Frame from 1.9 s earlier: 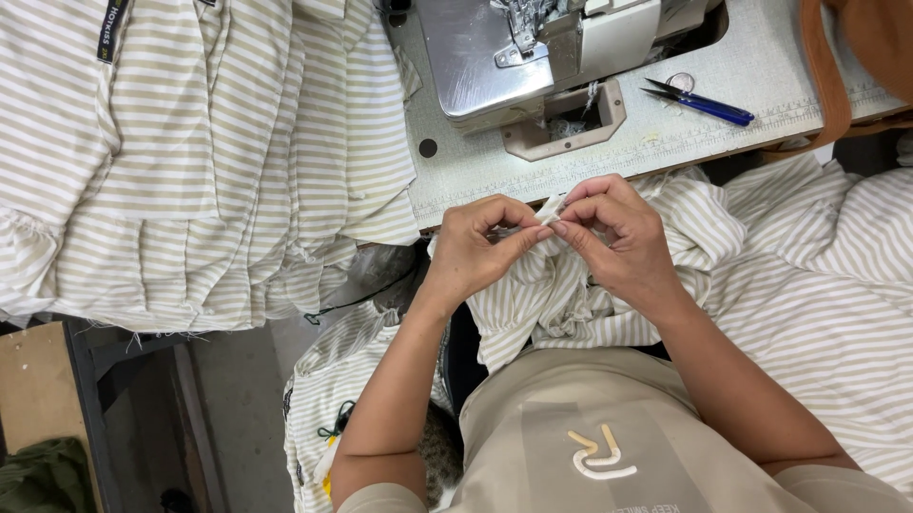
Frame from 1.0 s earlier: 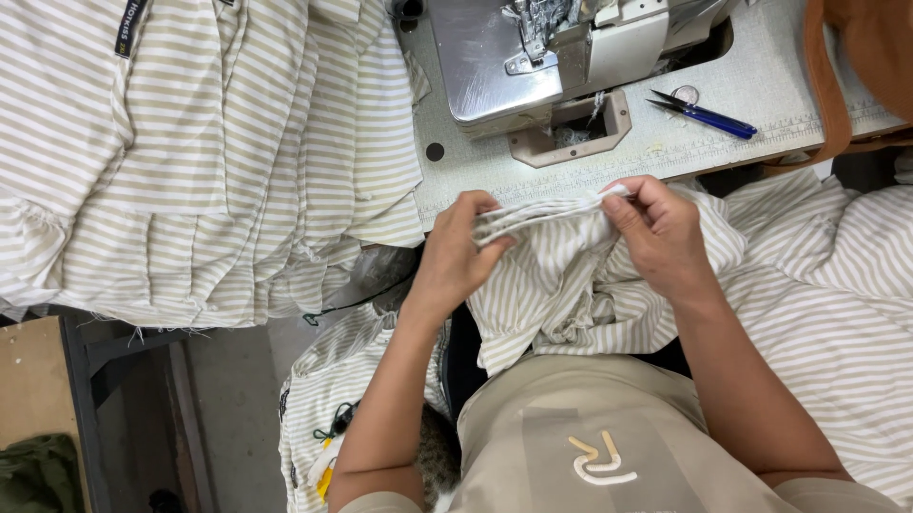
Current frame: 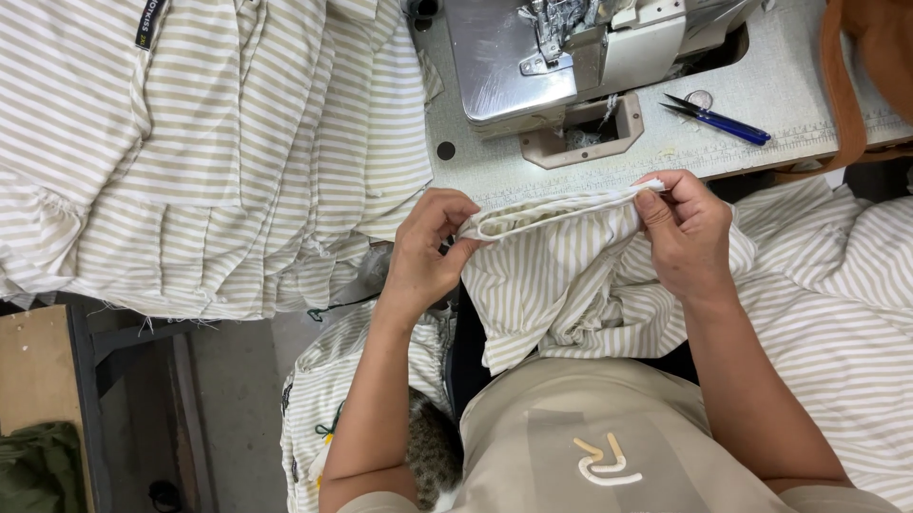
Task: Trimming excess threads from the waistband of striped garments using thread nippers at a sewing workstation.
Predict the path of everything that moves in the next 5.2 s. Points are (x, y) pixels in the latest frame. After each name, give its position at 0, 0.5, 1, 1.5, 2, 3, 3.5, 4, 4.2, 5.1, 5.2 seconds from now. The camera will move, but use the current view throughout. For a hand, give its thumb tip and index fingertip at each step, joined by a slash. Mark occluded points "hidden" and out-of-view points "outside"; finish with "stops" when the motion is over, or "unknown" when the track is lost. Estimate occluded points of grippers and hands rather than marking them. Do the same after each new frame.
left hand: (485, 233)/(477, 209) (483, 210)/(496, 202) (486, 197)/(488, 207) (490, 233)/(514, 236) (497, 226)/(483, 226) (570, 203)/(572, 195) (558, 197)/(552, 190) (567, 204)/(564, 194) (571, 203)/(566, 198) (563, 207)/(560, 198) (563, 209)/(561, 201)
right hand: (642, 188)/(635, 189) (649, 182)/(642, 184) (650, 180)/(643, 182) (647, 178)/(639, 177) (627, 178)/(622, 182) (585, 193)/(585, 187) (571, 209)/(581, 190) (572, 200)/(582, 200) (574, 198)/(582, 199) (570, 205)/(575, 200) (570, 207)/(577, 198)

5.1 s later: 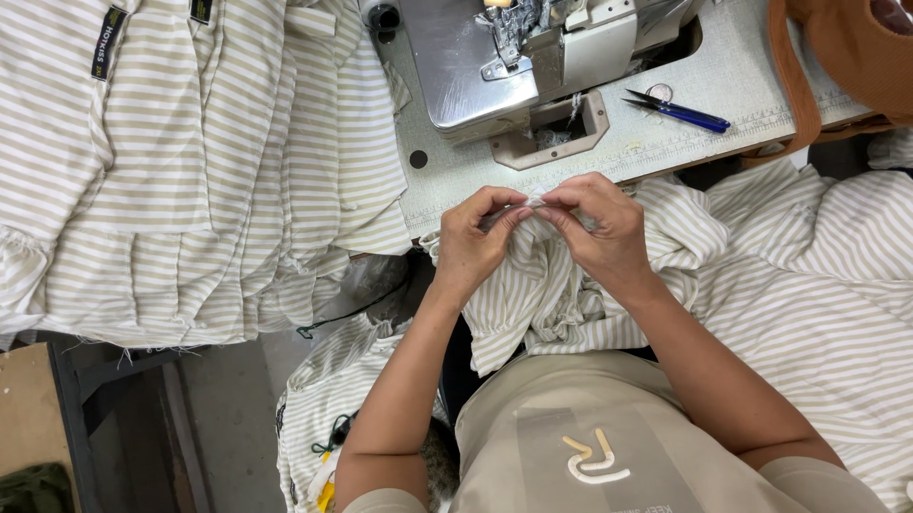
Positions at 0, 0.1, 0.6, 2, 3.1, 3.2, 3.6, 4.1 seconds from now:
left hand: (532, 207)/(528, 199) (532, 209)/(529, 202) (535, 215)/(533, 208) (477, 236)/(466, 230) (466, 236)/(442, 226) (459, 231)/(435, 223) (470, 244)/(449, 215) (542, 204)/(532, 188)
right hand: (538, 205)/(542, 200) (538, 207)/(544, 197) (543, 210)/(549, 210) (591, 176)/(599, 173) (606, 171)/(615, 172) (596, 172)/(607, 172) (558, 196)/(568, 195) (567, 193)/(563, 191)

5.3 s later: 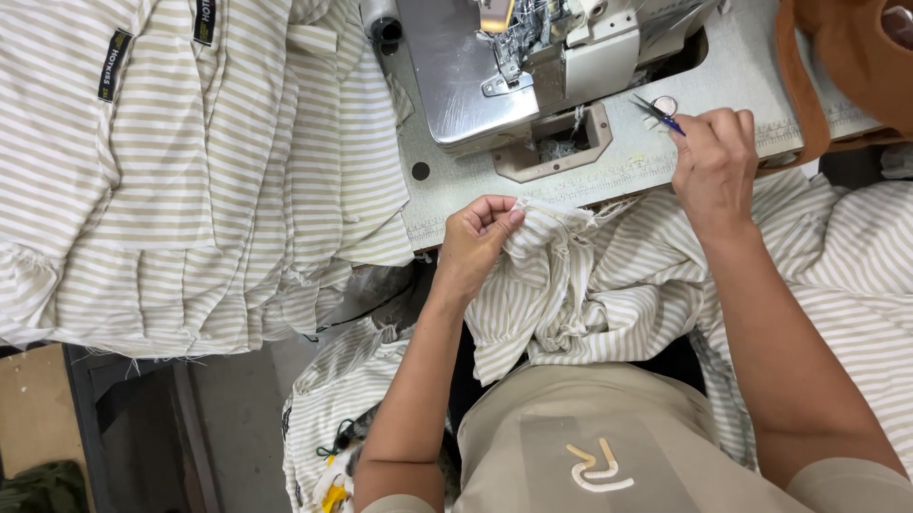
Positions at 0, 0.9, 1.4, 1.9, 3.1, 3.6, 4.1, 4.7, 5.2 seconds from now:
beige and white striped garment: (585, 288) (578, 299) (580, 302) (580, 308) (590, 300) (592, 303) (580, 306) stops
blue thread nippers: (675, 125) (588, 238) (585, 241) (591, 251) (601, 256) (617, 255) (601, 252) (598, 249) (606, 252)
left hand: (523, 214)/(525, 209) (552, 222)/(549, 213) (561, 230)/(557, 219) (571, 241)/(568, 232) (583, 246)/(578, 237) (576, 238)/(569, 227) (576, 244)/(571, 232) (577, 243)/(572, 234) (589, 246)/(581, 235)
right hand: (677, 128)/(674, 119) (573, 242)/(567, 246) (579, 244)/(573, 264) (589, 257)/(589, 282) (600, 257)/(612, 296) (604, 266)/(591, 258) (585, 254)/(593, 276) (587, 252)/(598, 276) (601, 257)/(605, 286)

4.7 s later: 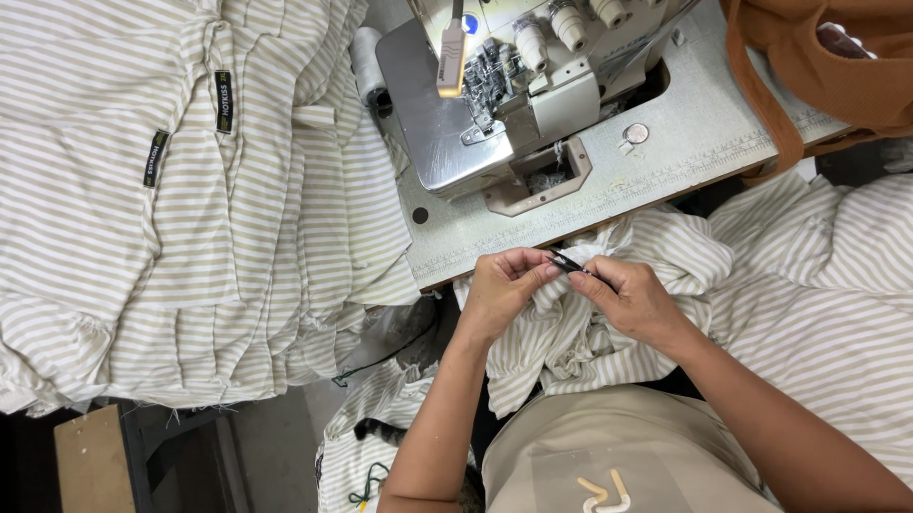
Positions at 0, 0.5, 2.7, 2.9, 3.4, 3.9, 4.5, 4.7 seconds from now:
beige and white striped garment: (573, 328) (572, 325) (588, 302) (574, 304) (585, 328) (579, 338) (586, 320) (589, 320)
blue thread nippers: (579, 271) (588, 273) hidden (585, 268) (605, 289) (601, 285) (615, 267) (627, 241)
left hand: (563, 267)/(559, 259) (575, 269)/(568, 259) (595, 277)/(593, 271) (574, 269)/(574, 263) (589, 292)/(589, 283) (583, 285)/(583, 274) (567, 261)/(565, 257) (550, 257)/(548, 251)

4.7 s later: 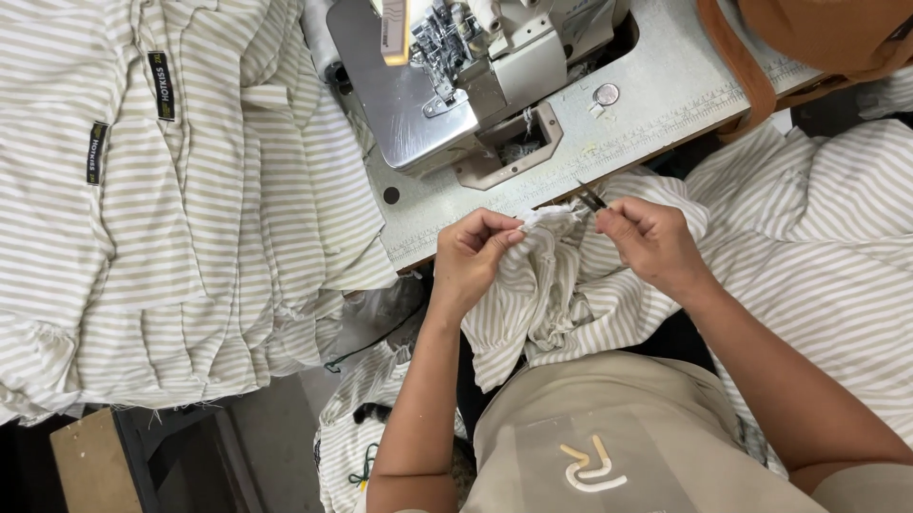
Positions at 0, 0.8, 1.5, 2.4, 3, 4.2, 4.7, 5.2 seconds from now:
blue thread nippers: (603, 208) (555, 227) (545, 229) (557, 234) (569, 247) (613, 221) (547, 221) (586, 154)
left hand: (525, 231)/(523, 224) (506, 227)/(504, 215) (516, 232)/(517, 225) (534, 233)/(537, 232) (548, 243)/(549, 244) (530, 224)/(532, 220) (510, 226)/(512, 222) (503, 218)/(498, 208)
right hand: (599, 216)/(603, 242) (542, 234)/(552, 249) (538, 234)/(549, 251) (552, 235)/(567, 258) (566, 248)/(579, 272) (612, 224)/(613, 255) (546, 223)/(556, 244) (573, 177)/(584, 172)

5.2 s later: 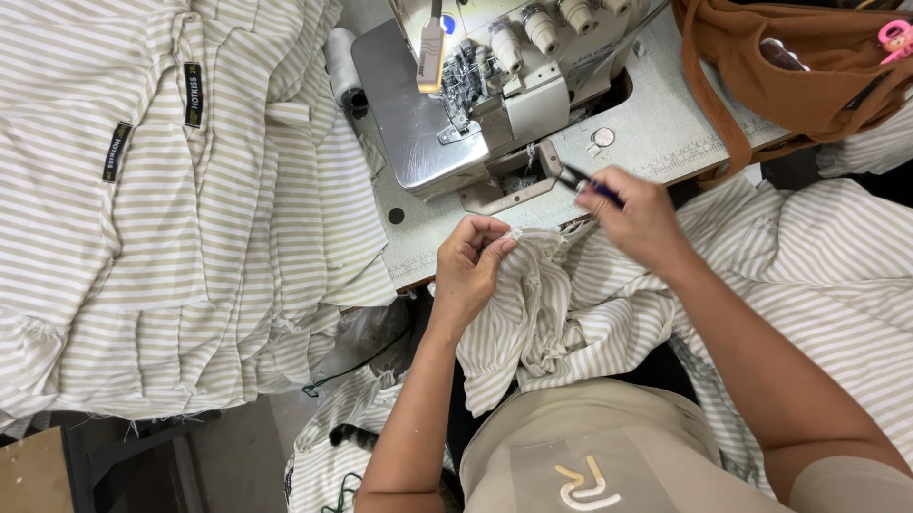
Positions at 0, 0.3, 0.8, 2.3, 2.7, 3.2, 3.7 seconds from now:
blue thread nippers: (591, 187) (622, 151) (635, 153) stops
left hand: (513, 239)/(509, 230) (512, 240)/(504, 234) (521, 241)/(513, 237) (521, 250)/(513, 249) (532, 250)/(525, 247) (536, 259)/(531, 253) (527, 255)/(529, 252)
right hand: (578, 206)/(587, 203) (610, 161)/(623, 135) (534, 234)/(534, 232) (527, 242)/(520, 235) (542, 244)/(535, 242) (546, 255)/(539, 254) (545, 255)/(538, 258)

